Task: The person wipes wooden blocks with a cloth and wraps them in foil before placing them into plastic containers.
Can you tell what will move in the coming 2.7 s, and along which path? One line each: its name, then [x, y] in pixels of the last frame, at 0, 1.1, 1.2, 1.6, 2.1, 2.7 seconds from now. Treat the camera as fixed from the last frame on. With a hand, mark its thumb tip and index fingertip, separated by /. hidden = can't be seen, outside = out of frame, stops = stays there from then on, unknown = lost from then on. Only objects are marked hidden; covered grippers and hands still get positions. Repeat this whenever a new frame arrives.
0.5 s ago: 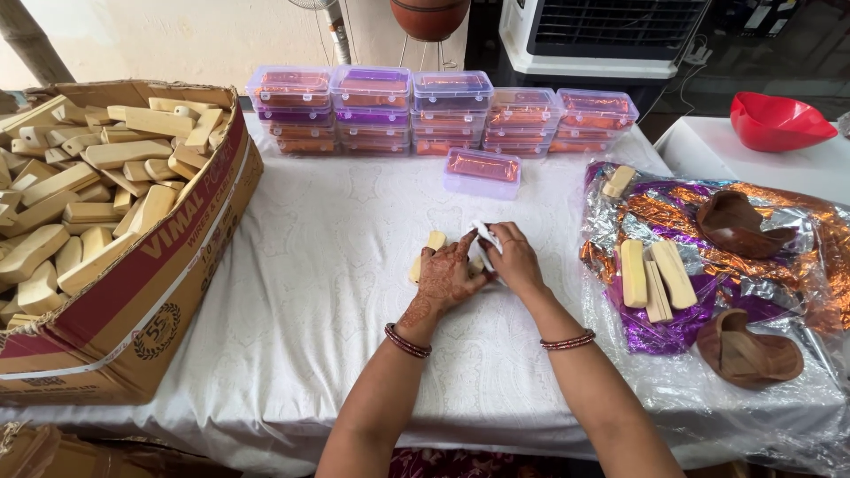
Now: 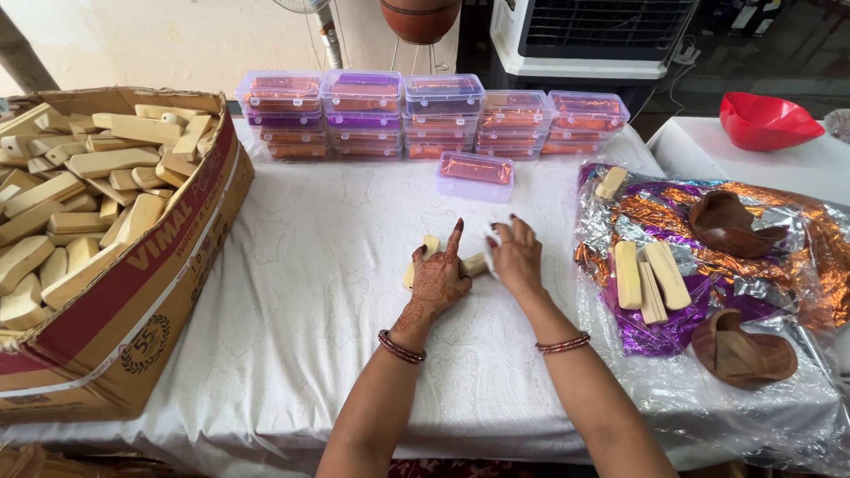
white cloth: [490, 247] [496, 240] [499, 237] [501, 237] [478, 239] [475, 257]
tan wooden block: [474, 266] [476, 261] [480, 262] [483, 264] [457, 277] [457, 277]
pale yellow wooden block: [420, 262] [420, 262] [420, 262] [417, 243] [450, 252] [446, 263]
left hand: [466, 285]/[457, 219] [481, 272]/[462, 254] [479, 282]/[464, 254] [473, 270]/[448, 256] [452, 256]/[444, 243] [462, 274]/[450, 251]
right hand: [488, 247]/[496, 229] [494, 245]/[497, 233] [506, 238]/[507, 225] [497, 240]/[508, 236] [488, 243]/[481, 224] [477, 286]/[478, 258]

